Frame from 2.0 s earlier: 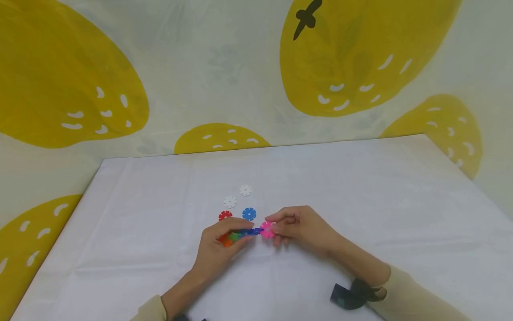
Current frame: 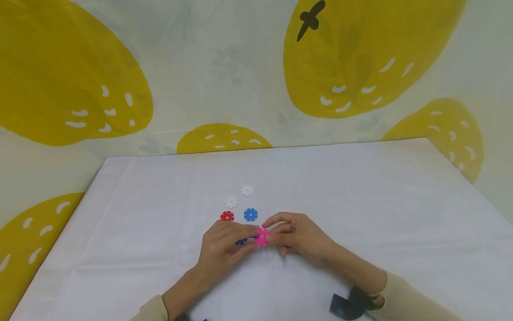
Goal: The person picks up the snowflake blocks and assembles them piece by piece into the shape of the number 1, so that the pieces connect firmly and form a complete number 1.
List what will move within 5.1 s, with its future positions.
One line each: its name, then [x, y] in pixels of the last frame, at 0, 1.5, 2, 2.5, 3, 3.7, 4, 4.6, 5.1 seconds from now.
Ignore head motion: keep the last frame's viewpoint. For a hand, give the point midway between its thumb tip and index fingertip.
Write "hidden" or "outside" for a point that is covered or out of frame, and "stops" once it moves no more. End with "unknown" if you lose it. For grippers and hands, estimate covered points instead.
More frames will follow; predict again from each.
blue snowflake block: [251, 215] [251, 215] [251, 215] [250, 214] [252, 213] [261, 207] [271, 208] [275, 222] [273, 225]
left hand: [264, 240] [260, 236] [260, 238] [260, 237] [258, 236] [257, 233] stops
right hand: [270, 234] [272, 207] [260, 204] [254, 212] [254, 212] [265, 206] [276, 208] [284, 222] [282, 227]

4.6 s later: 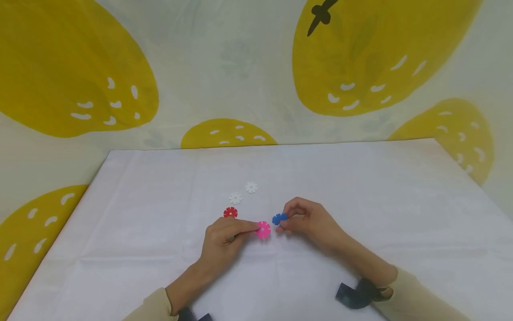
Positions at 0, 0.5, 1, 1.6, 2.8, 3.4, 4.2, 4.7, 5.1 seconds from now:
blue snowflake block: [279, 219] [277, 223] [276, 225] [277, 224] [274, 229] stops
right hand: [288, 220] [286, 225] [285, 228] [285, 228] [283, 234] [283, 234] [282, 238] [282, 236] [281, 233]

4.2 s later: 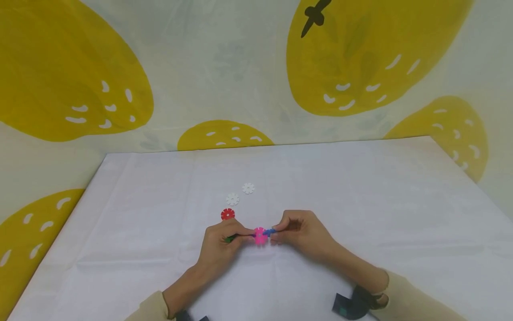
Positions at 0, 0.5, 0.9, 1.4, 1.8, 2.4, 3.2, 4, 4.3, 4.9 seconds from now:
multicolored snowflake block chain: [236, 236] [237, 234] [238, 233] [241, 233] [241, 234] [233, 225] [211, 211] [209, 212] [209, 211] [215, 217]
pink snowflake block: [261, 236] [259, 234] [259, 232] [252, 232] [252, 232] [244, 223] [224, 209] [223, 209] [222, 208] [229, 213]
blue snowflake block: [270, 232] [270, 230] [269, 229] [263, 227] [263, 227] [256, 219] [236, 204] [235, 205] [235, 204] [241, 209]
red snowflake block: [228, 214] [228, 214] [228, 214] [228, 214] [228, 214] [228, 214] [228, 214] [229, 217] [230, 216] [253, 205]
left hand: [258, 238] [259, 235] [260, 233] [262, 233] [263, 233] [255, 225] [234, 209] [232, 209] [232, 209] [239, 216]
right hand: [279, 239] [279, 237] [278, 234] [274, 232] [272, 230] [262, 196] [233, 213] [234, 216] [234, 217] [258, 204]

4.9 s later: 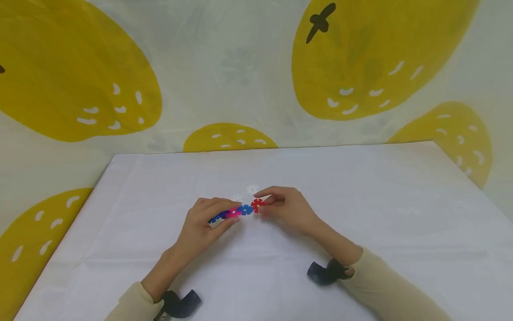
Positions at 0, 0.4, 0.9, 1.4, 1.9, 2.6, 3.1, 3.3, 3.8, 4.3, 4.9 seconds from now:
multicolored snowflake block chain: [220, 217] [223, 221] [225, 221] [226, 223] [228, 226] [230, 231] [232, 232] [233, 233] [231, 233] stops
pink snowflake block: [233, 213] [237, 218] [239, 217] [239, 219] [240, 223] [242, 228] [245, 229] [246, 230] [243, 230] [240, 225] [234, 232]
blue snowflake block: [245, 210] [249, 215] [250, 214] [251, 216] [251, 218] [253, 224] [255, 224] [255, 225] [254, 225] [250, 222] [244, 227]
red snowflake block: [257, 206] [267, 207] [265, 212] [265, 213] [265, 215] [265, 220] [266, 221] [266, 222] [265, 222] [262, 220] [256, 227]
left hand: [243, 216] [247, 220] [249, 219] [250, 222] [252, 225] [253, 230] [254, 232] [255, 233] [255, 232] [253, 228] [259, 232]
right hand: [262, 205] [270, 205] [270, 212] [269, 212] [269, 214] [267, 221] [267, 224] [267, 225] [266, 226] [266, 219] [261, 220]

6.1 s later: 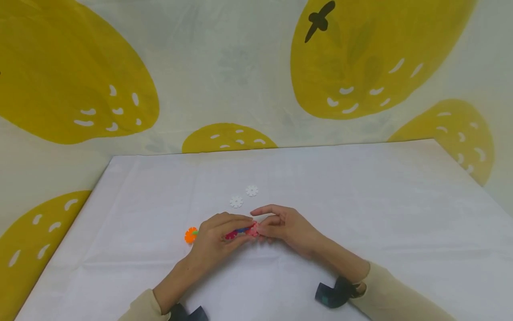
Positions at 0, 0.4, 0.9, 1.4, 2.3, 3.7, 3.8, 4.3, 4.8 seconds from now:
white snowflake block: [252, 191] [252, 191] [252, 191] [252, 191] [253, 192] [267, 228] [267, 228] [264, 229] [263, 231]
right hand: [260, 223] [268, 207] [265, 187] [258, 189] [257, 191] [273, 227] [273, 228] [271, 230] [270, 235]

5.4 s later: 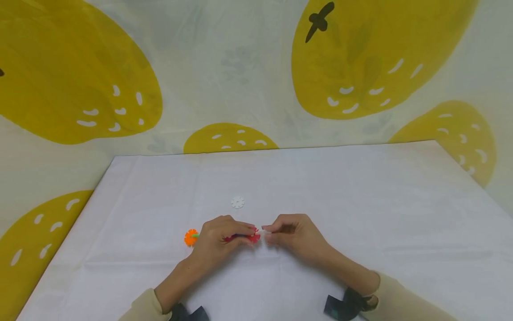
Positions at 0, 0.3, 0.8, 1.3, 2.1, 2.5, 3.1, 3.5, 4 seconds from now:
right hand: [272, 239] [271, 239] [272, 238] [271, 235] [272, 236] [273, 235] [272, 226] [264, 204] [243, 201]

